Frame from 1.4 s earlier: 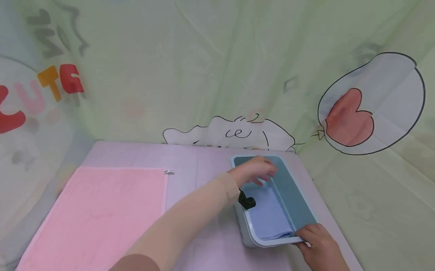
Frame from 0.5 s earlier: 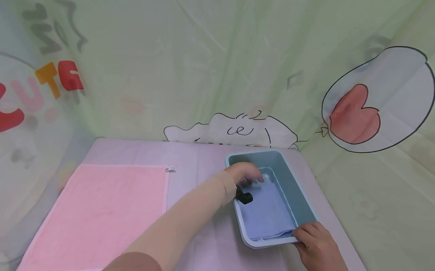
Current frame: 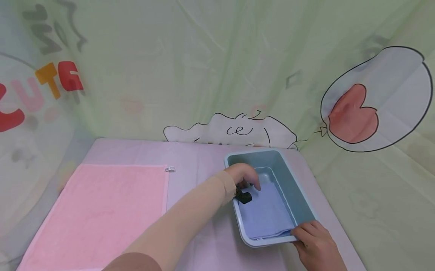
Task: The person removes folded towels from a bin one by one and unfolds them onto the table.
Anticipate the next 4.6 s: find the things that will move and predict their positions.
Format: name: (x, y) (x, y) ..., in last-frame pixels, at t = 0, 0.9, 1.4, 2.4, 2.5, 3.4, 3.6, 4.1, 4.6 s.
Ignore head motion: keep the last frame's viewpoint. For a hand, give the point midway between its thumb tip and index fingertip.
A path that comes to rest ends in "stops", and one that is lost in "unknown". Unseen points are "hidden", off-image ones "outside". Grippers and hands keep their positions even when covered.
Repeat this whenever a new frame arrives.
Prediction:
light blue towel: (264, 212) (265, 211) (268, 211) (271, 195) (273, 195) (269, 189) (264, 189) (246, 200) (224, 222)
teal plastic bin: (269, 198) (271, 198) (271, 198) (273, 198) (273, 198) (275, 195) (277, 195) (280, 189) (283, 185)
left hand: (267, 187) (264, 192) (272, 191) (284, 182) (285, 181) (279, 172) (274, 172) (256, 181) (233, 205)
right hand: (303, 239) (303, 239) (305, 237) (306, 238) (306, 238) (306, 232) (306, 231) (309, 225) (310, 221)

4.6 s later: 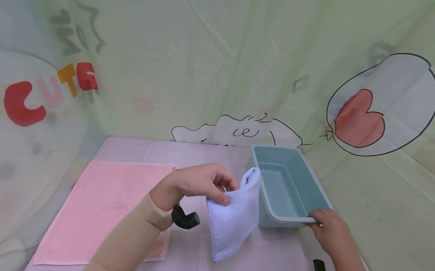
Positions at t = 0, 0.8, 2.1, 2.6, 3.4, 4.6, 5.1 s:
light blue towel: (235, 217) (210, 229) (198, 208) (199, 205) stops
teal plastic bin: (288, 187) (292, 182) (298, 175) (301, 173) (305, 167) stops
left hand: (242, 202) (215, 214) (204, 190) (206, 186) (206, 182) (197, 175) (189, 189)
right hand: (315, 222) (321, 215) (325, 207) (329, 204) (331, 196) (299, 169) (254, 160)

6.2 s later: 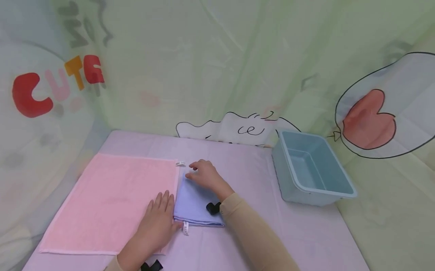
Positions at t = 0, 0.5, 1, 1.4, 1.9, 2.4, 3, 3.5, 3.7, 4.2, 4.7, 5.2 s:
light blue towel: (200, 199) (201, 201) (201, 200) (202, 201) (204, 202) (210, 204) (219, 205) (222, 206) (222, 206) (227, 207) stops
left hand: (188, 209) (190, 213) (190, 214) (193, 216) (203, 227) stops
right hand: (198, 171) (196, 177) (202, 176) (212, 174) (228, 176) (244, 179) (260, 184) (265, 184) (266, 184) (268, 186) (266, 196) (268, 208)

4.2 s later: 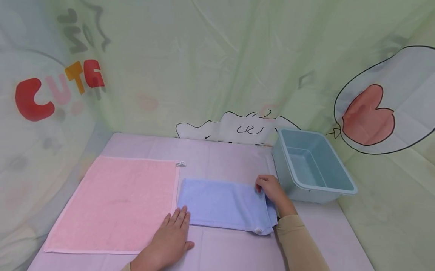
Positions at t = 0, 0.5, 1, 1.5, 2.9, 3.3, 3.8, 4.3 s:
right hand: (268, 184) (265, 195) (268, 206) (263, 196) (255, 188) (257, 192) (260, 199) (259, 205)

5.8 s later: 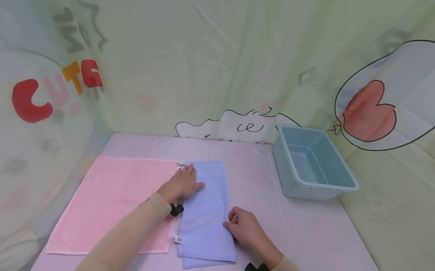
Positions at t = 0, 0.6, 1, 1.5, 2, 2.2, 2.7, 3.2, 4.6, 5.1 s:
right hand: (236, 222) (232, 224) (235, 224) (237, 205) (207, 189) (197, 190) (193, 196) (197, 193) (224, 187) (240, 187)

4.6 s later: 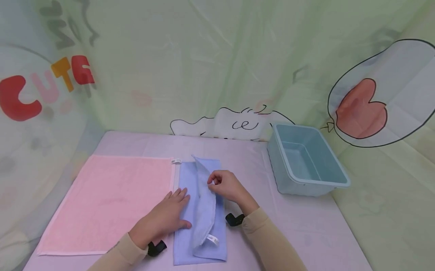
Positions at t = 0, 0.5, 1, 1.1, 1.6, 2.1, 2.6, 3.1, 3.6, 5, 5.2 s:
light blue towel: (201, 209) (205, 209) (210, 210) (212, 210) (219, 210) stops
left hand: (201, 210) (199, 213) (196, 213) (196, 213) (194, 213) (194, 212) (194, 212) (214, 195) (233, 189) (219, 172) unknown
right hand: (220, 185) (235, 185) (251, 188) (254, 189) (268, 194) (272, 198) (273, 201) (261, 193) (235, 187) (246, 176) (248, 176)

